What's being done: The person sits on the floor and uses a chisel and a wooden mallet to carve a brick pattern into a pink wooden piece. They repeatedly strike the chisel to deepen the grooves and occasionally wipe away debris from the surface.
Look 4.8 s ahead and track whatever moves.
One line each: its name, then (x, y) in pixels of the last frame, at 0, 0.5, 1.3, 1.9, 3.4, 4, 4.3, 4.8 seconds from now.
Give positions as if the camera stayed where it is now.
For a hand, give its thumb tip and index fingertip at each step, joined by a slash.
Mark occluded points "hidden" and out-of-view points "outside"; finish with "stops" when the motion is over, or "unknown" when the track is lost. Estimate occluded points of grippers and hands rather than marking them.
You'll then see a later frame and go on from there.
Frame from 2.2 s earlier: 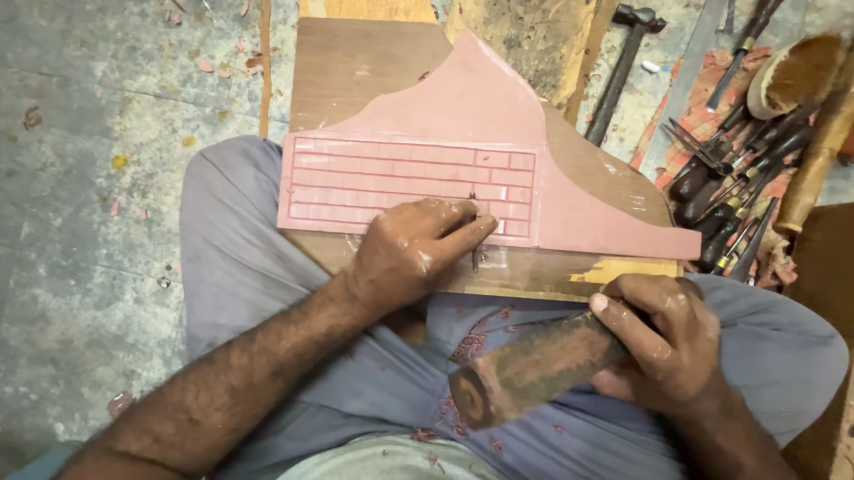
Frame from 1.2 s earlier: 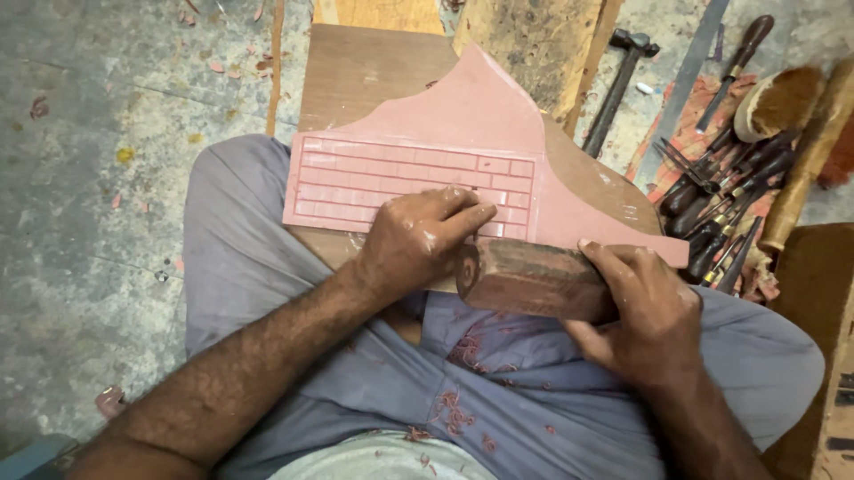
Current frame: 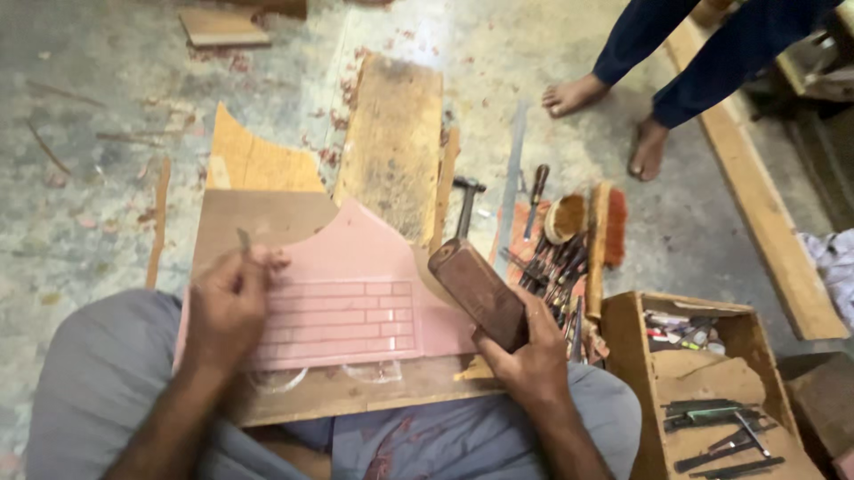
thin dark metal chisel: (247, 253) hidden hidden hidden (432, 395) (218, 284) (214, 266) (209, 235)
dark wooden block mallet: (480, 293) (509, 270) (540, 259) (520, 253) (510, 273) (496, 267) (503, 242) (494, 169)
left hand: (261, 256)/(276, 262) (425, 388)/(416, 356) (483, 425)/(471, 393) (369, 399)/(353, 393) (442, 406)/(428, 386) (222, 290)/(238, 328) (348, 334)/(331, 320) (385, 271)/(371, 257)
right hand: (479, 334)/(511, 288) (500, 310)/(541, 262) (509, 300)/(545, 277) (495, 301)/(531, 272) (490, 316)/(522, 287) (477, 311)/(504, 282) (486, 279)/(517, 250) (477, 216)/(500, 191)

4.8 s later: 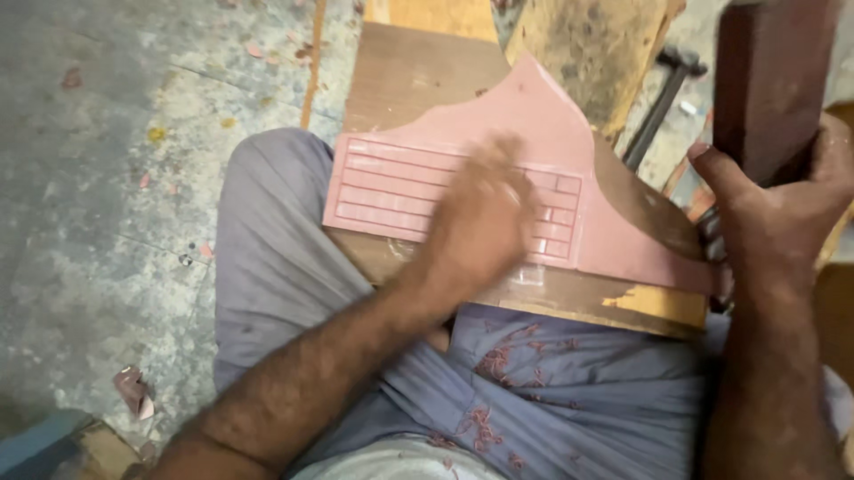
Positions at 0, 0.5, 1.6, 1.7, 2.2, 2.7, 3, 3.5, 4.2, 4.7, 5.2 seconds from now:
thin dark metal chisel: (341, 98) (340, 52) (516, 131) (544, 135) hidden hidden hidden hidden (489, 95) outside (484, 107)
dark wooden block mallet: (771, 87) (742, 108) (666, 144) (668, 148) (664, 144) (624, 148) (612, 156) (627, 137) (635, 133) outside (658, 102)
left hand: (535, 198)/(518, 172) (350, 51)/(376, 88) (504, 154)/(514, 128) (533, 156)/(544, 139) (577, 232)/(570, 214) (685, 363)/(705, 348) (701, 302)/(684, 280) (656, 204)/(643, 196) (485, 100)/(493, 127) outside (493, 110)/(497, 87)
right hand: (699, 155)/(758, 127) (687, 169)/(751, 130) (640, 202)/(693, 154) (646, 202)/(698, 156) (654, 208)/(711, 146) (631, 206)/(677, 145) (612, 207)/(667, 146) (631, 189)/(679, 134) (625, 178)/(677, 126) (712, 86)/(801, 8) (643, 158)/(700, 104)

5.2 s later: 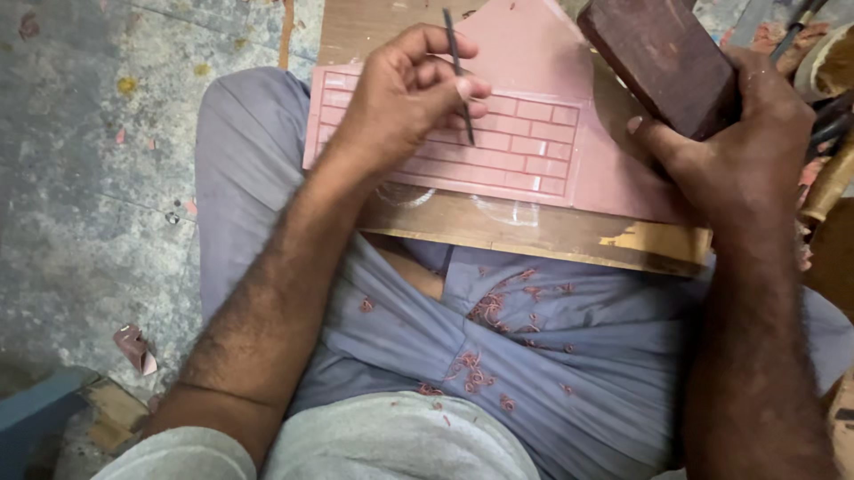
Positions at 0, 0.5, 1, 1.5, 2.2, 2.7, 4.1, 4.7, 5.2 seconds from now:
thin dark metal chisel: (459, 77) (514, 128) (518, 134) (516, 142) (520, 151) (521, 156) (459, 108) (510, 123) (514, 130)
dark wooden block mallet: (663, 61) (640, 83) (678, 81) (650, 84) (633, 91) (643, 83) (701, 52) (676, 65) (685, 74)
left hand: (468, 80)/(473, 53) (518, 151)/(530, 126) (519, 156)/(534, 132) (518, 161)/(528, 150) (522, 169)/(529, 159) (521, 174)/(530, 166) (475, 138)/(476, 113) (510, 142)/(519, 130) (512, 152)/(525, 136)
right hand: (645, 129)/(713, 63) (669, 153)/(689, 96) (663, 150)/(710, 75) (661, 142)/(697, 67) (655, 138)/(691, 62) (649, 140)/(698, 56) (665, 89)/(689, 51) (665, 117)/(692, 54) (668, 134)/(723, 57)

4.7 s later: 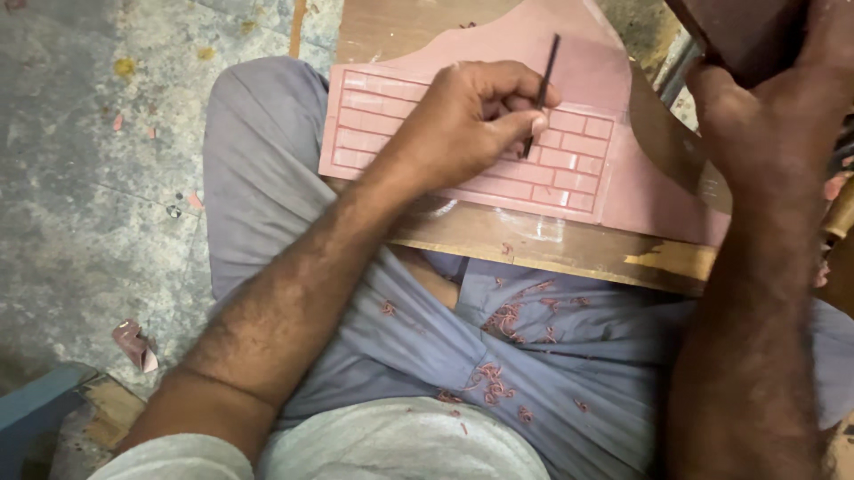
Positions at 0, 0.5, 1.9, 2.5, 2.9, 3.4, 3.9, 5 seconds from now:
thin dark metal chisel: (542, 96) (545, 104) (542, 112) (539, 125) (543, 129) (499, 106) (516, 121) (520, 129)
dark wooden block mallet: (741, 27) (751, 38) (668, 39) (674, 35) (665, 52) (684, 39) (668, 44) (670, 35)
left hand: (540, 118)/(551, 104) (542, 130)/(557, 111) (542, 138)/(551, 129) (543, 143)/(553, 135) (543, 152)/(554, 144) (502, 134)/(511, 119) (518, 146)/(527, 139) (520, 151)/(529, 140)
right hand: (720, 89)/(763, 14) (721, 108)/(802, 18) (712, 99)/(754, 5) (718, 96)/(762, 1) (682, 107)/(748, 7) (716, 115)/(749, 35) (655, 107)/(721, 26) (687, 104)/(742, 8)

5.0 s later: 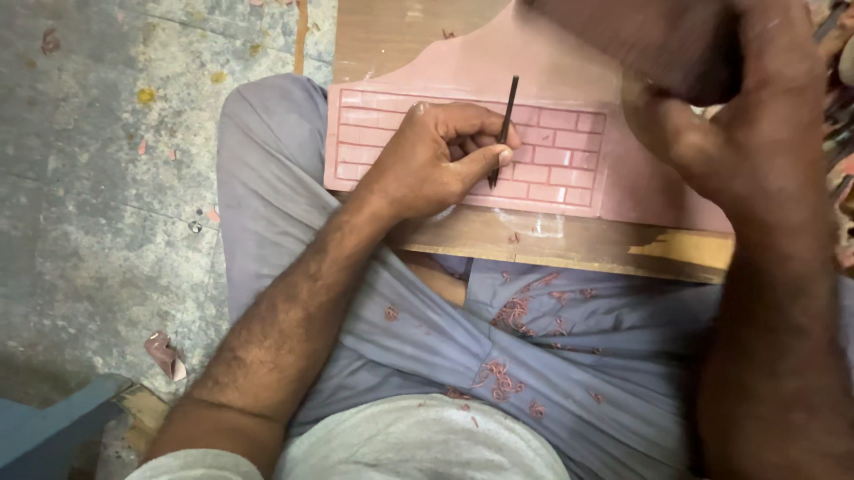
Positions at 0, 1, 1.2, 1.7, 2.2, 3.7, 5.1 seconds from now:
thin dark metal chisel: (504, 132) (506, 145) (506, 147) (321, 3) outside (543, 30) (541, 44)
dark wooden block mallet: (640, 33) (633, 33) (610, 55) (643, 41) (666, 23) outside outside
left hand: (506, 154)/(515, 142) (511, 167)/(516, 157) (509, 169)/(514, 164) outside outside (541, 63)/(557, 30) (536, 74)/(546, 59)
right hand: (665, 99)/(707, 2) (648, 108)/(688, 4) (643, 116)/(671, 15) (655, 111)/(706, 13) (662, 116)/(726, 19) (738, 41)/outside (717, 44)/outside

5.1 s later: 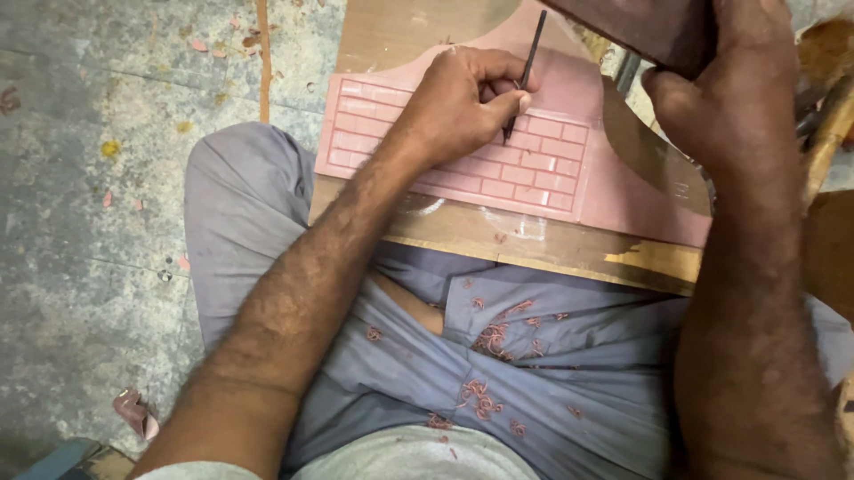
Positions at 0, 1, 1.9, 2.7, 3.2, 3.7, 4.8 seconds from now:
thin dark metal chisel: (524, 76) (506, 54) (520, 74) (519, 92) (502, 83) (461, 55) (504, 81)
dark wooden block mallet: (640, 20) (666, 22) (629, 19) (626, 26) (635, 32) stops
left hand: (522, 101)/(529, 89) (513, 80)/(522, 65) (520, 100)/(526, 92) (520, 115)/(526, 110) (509, 93)/(503, 108) (472, 62)/(474, 81) (503, 106)/(512, 87)
right hand: (666, 75)/outside (660, 93)/outside (664, 79)/outside (643, 92)/outside (644, 101)/(685, 8) (644, 97)/(683, 13) (645, 100)/(683, 21)

